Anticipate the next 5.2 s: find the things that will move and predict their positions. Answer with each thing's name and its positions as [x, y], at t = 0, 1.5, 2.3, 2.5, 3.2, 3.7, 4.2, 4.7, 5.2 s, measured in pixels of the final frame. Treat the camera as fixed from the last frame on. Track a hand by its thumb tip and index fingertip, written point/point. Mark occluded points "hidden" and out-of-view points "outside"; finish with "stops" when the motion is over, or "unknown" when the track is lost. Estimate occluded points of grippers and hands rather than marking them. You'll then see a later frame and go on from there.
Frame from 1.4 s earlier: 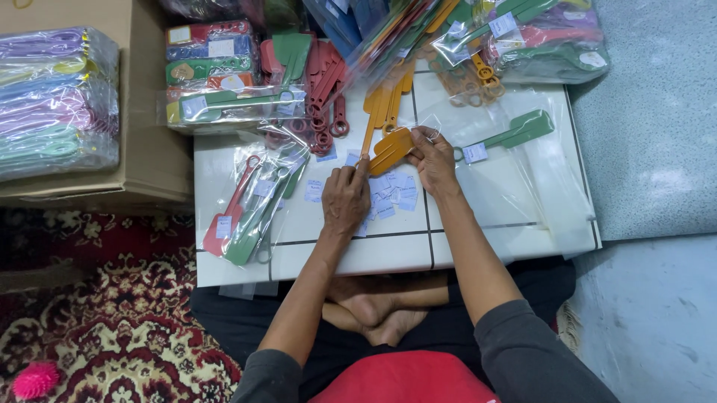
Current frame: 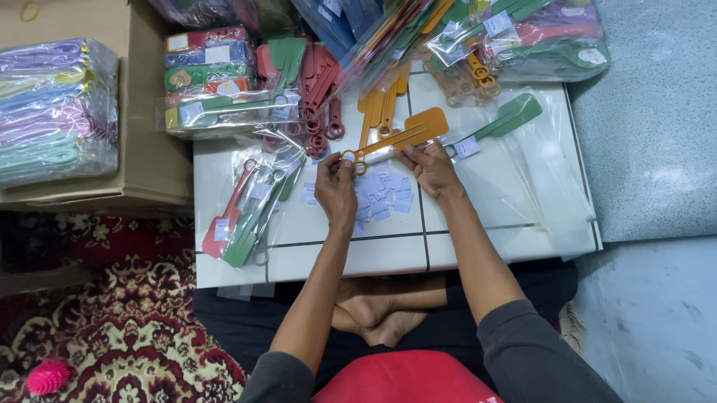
orange spatula in clear sleeve: [401, 135] [449, 118] [455, 122] stops
small pale blue paper label: [309, 194] [309, 194] [309, 194] [311, 194] [315, 197] [319, 199] [322, 197] [359, 160] [369, 157]
left hand: [347, 161]/[340, 154] [397, 144]/[393, 143] [354, 156]/[356, 149] [330, 170]/[331, 167] [326, 204]/[315, 196] [326, 204]/[319, 196] [319, 203]/[316, 195] [367, 164]/[357, 162] [366, 156]/[367, 150]
right hand: [403, 142]/[404, 133] [409, 144]/[413, 120] [418, 135]/[416, 120] [420, 133]/[419, 118] [422, 133]/[419, 119] [414, 140]/[420, 119] [405, 146]/[417, 120] [401, 146]/[414, 122] [400, 141]/[416, 122]

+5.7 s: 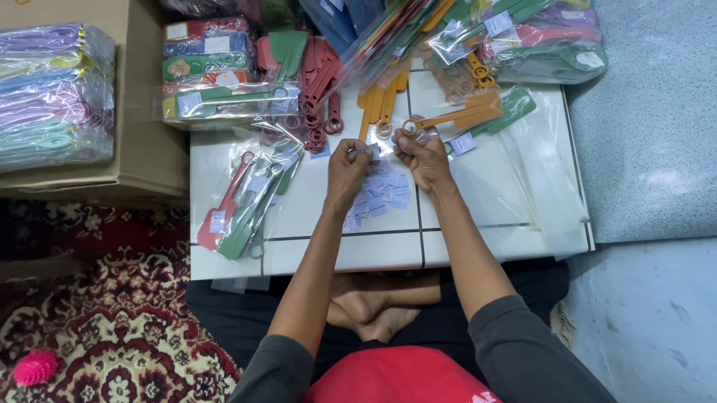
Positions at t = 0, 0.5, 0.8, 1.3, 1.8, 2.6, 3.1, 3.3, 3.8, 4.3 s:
small pale blue paper label: [371, 151] [369, 152] [367, 148] [370, 151] [375, 150] [375, 148] [376, 148] [375, 148] [384, 144] [391, 144]
left hand: [369, 150]/[367, 147] [374, 152]/[372, 149] [374, 149]/[370, 142] [384, 149]/[382, 147] [382, 150]/[383, 143] [381, 151]/[385, 142] [382, 152]/[385, 143] [383, 151]/[384, 144] [392, 146]/[380, 150] [398, 146]/[384, 150]
right hand: [396, 139]/[414, 120] [398, 140]/[415, 121] [397, 140]/[415, 123] [395, 143]/[414, 122] [396, 138]/[413, 123] [398, 139]/[405, 124] [398, 139]/[405, 126] [398, 137]/[401, 130] [398, 144]/[405, 127] [404, 135]/[406, 125]

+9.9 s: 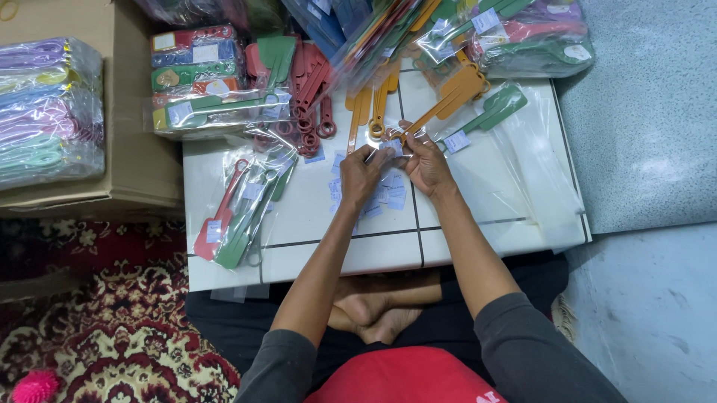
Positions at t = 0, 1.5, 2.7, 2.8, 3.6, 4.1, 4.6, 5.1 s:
small pale blue paper label: [391, 148] [394, 154] [397, 144] [398, 143] [402, 137] stops
left hand: [388, 149]/[384, 161] [393, 153]/[389, 157] [394, 151]/[389, 161] [395, 152]/[388, 161] [373, 154]/[366, 156] [384, 158]/[387, 144] [392, 162]/[395, 146] [389, 161]/[392, 140]
right hand: [407, 133]/[402, 122] [413, 130]/[401, 121] [422, 124]/[403, 121] [420, 125]/[403, 121] [422, 127]/[420, 117] [424, 125]/[418, 113] stops

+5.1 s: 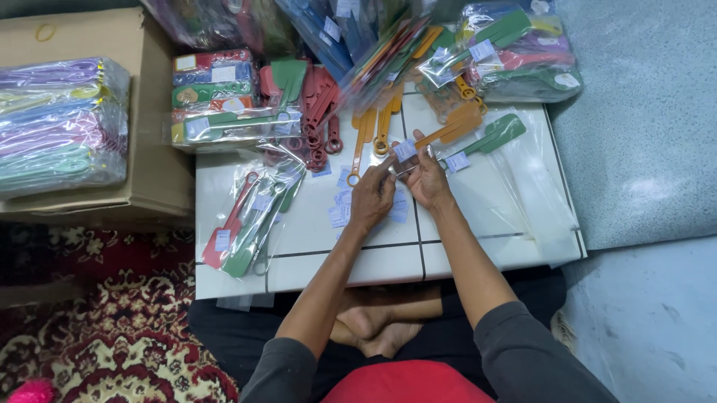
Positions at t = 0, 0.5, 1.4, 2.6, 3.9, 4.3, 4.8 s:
right hand: [422, 144]/[415, 131] [420, 146]/[414, 138] [418, 144]/[409, 139] [418, 140]/[403, 144] [428, 140]/[409, 139] [439, 137]/[409, 134] [431, 141]/[417, 134]

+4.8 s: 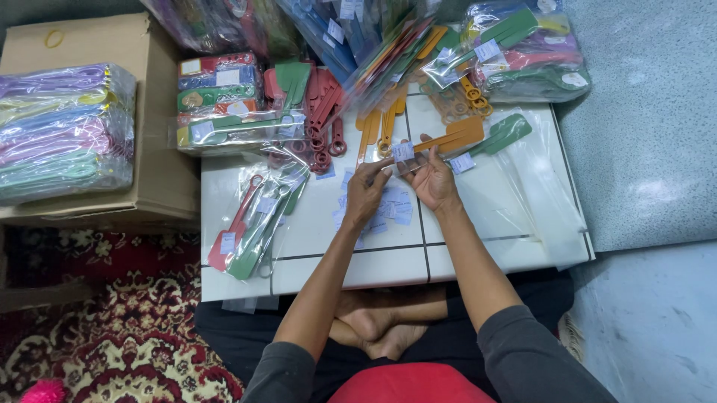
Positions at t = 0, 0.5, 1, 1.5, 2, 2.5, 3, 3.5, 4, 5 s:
orange spatula in clear sleeve: [437, 142] [432, 143] [435, 141] [303, 201] [267, 240] [281, 236] stops
small pale blue paper label: [403, 151] [398, 148] [403, 147] [291, 167] [291, 183] [290, 199] stops
green spatula in labelled clear sleeve: [491, 143] [491, 143] [491, 143] [491, 143] [491, 143] [491, 143] [491, 143] [502, 140] [481, 139] [500, 133]
empty clear plastic sleeve: hidden hidden hidden hidden hidden hidden hidden [406, 164] [410, 165] [399, 179]
left hand: [389, 168]/[393, 157] [374, 160]/[355, 161] [401, 159]/[391, 149] [277, 160]/[278, 151] [297, 179]/[288, 173] [366, 176]/[357, 169] [341, 196]/[309, 181] [372, 181]/[365, 174] [373, 180]/[366, 175] [388, 185]/[361, 158]
right hand: [436, 143]/[422, 136] [433, 141]/[422, 135] [435, 142]/[424, 133] [465, 141]/[416, 134] [438, 138]/[412, 136] [416, 148]/[408, 143] [407, 151]/[401, 146] [416, 161]/[421, 146] [428, 167]/[428, 148] [390, 172]/[390, 161]

